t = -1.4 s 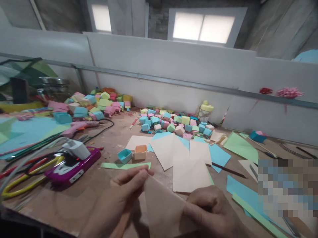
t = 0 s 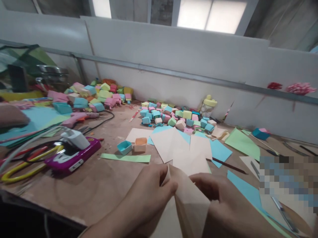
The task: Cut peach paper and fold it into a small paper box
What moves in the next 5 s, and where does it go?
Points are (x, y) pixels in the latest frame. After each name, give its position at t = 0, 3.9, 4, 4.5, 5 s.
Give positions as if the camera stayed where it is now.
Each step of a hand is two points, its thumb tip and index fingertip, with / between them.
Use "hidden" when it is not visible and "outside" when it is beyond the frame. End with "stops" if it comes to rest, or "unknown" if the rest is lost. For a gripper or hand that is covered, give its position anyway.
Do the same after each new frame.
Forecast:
creased peach paper square: (183, 206) (168, 195) (170, 195) (172, 175) (175, 166)
right hand: (188, 199)/(181, 187) (180, 157)/(185, 167) (180, 157)/(182, 168) (195, 158)/(187, 144) (189, 161)/(195, 172)

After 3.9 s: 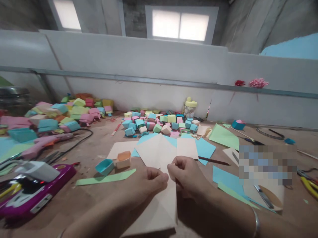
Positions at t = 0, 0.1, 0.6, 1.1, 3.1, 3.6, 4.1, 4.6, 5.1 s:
creased peach paper square: (157, 208) (158, 209) (158, 186) (159, 176) (152, 212) (150, 209) (158, 202) (156, 194) (158, 198)
right hand: (166, 164)/(171, 174) (166, 165)/(169, 175) (178, 163)/(169, 150) (173, 167)/(179, 177) (157, 205)/(157, 194) (157, 207)/(157, 196) (163, 188)/(168, 188) (163, 189)/(169, 191) (164, 188)/(170, 193)

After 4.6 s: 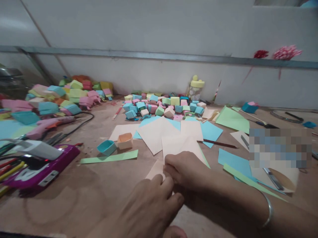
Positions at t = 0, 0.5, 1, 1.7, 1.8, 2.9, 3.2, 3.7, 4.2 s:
creased peach paper square: (158, 173) (160, 177) (157, 172) (161, 148) (160, 150) (161, 149) (162, 150) (161, 145) (162, 149)
left hand: outside/(179, 203) (184, 237)/(194, 193) (181, 203)/(180, 176) (152, 146)/(146, 147) (153, 143)/(146, 148) (147, 138)/(149, 141) (141, 148)/(149, 145) (144, 141)/(149, 142) (147, 144)/(151, 147)
right hand: (165, 169)/(171, 170) (166, 168)/(172, 172) (169, 170)/(173, 176) (173, 149)/(176, 151) (175, 148)/(178, 153) (173, 147)/(171, 143) (177, 144)/(177, 142) (179, 139)/(174, 141) (178, 138)/(178, 144)

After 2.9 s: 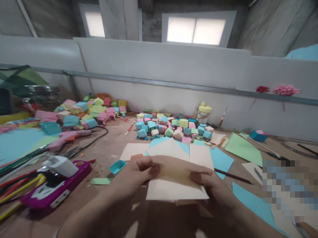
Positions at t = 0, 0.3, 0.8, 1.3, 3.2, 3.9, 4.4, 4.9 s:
creased peach paper square: (176, 178) (178, 179) (176, 174) (177, 178) (161, 213) (169, 213) (166, 212) (170, 212)
left hand: (165, 166)/(164, 168) (157, 175)/(164, 172) (161, 168)/(165, 169) (162, 171)/(165, 174) (158, 186)/(153, 183) (161, 224)/(159, 236) outside/(155, 237) outside
right hand: (189, 177)/(185, 172) (193, 175)/(192, 172) (194, 168)/(188, 170) (193, 167)/(193, 173) (184, 203)/(182, 210) (179, 199)/(186, 207) stops

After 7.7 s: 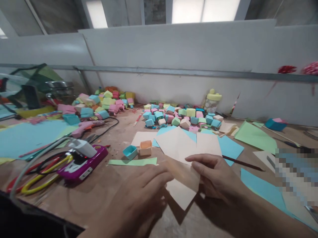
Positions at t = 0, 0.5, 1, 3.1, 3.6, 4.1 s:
creased peach paper square: (181, 182) (164, 190) (167, 198) hidden hidden (170, 196)
left hand: (159, 196)/(174, 186) (152, 200)/(164, 201) (142, 213)/(154, 210) unknown
right hand: (190, 163)/(185, 162) (189, 182)/(177, 171) (186, 204)/(191, 207) unknown

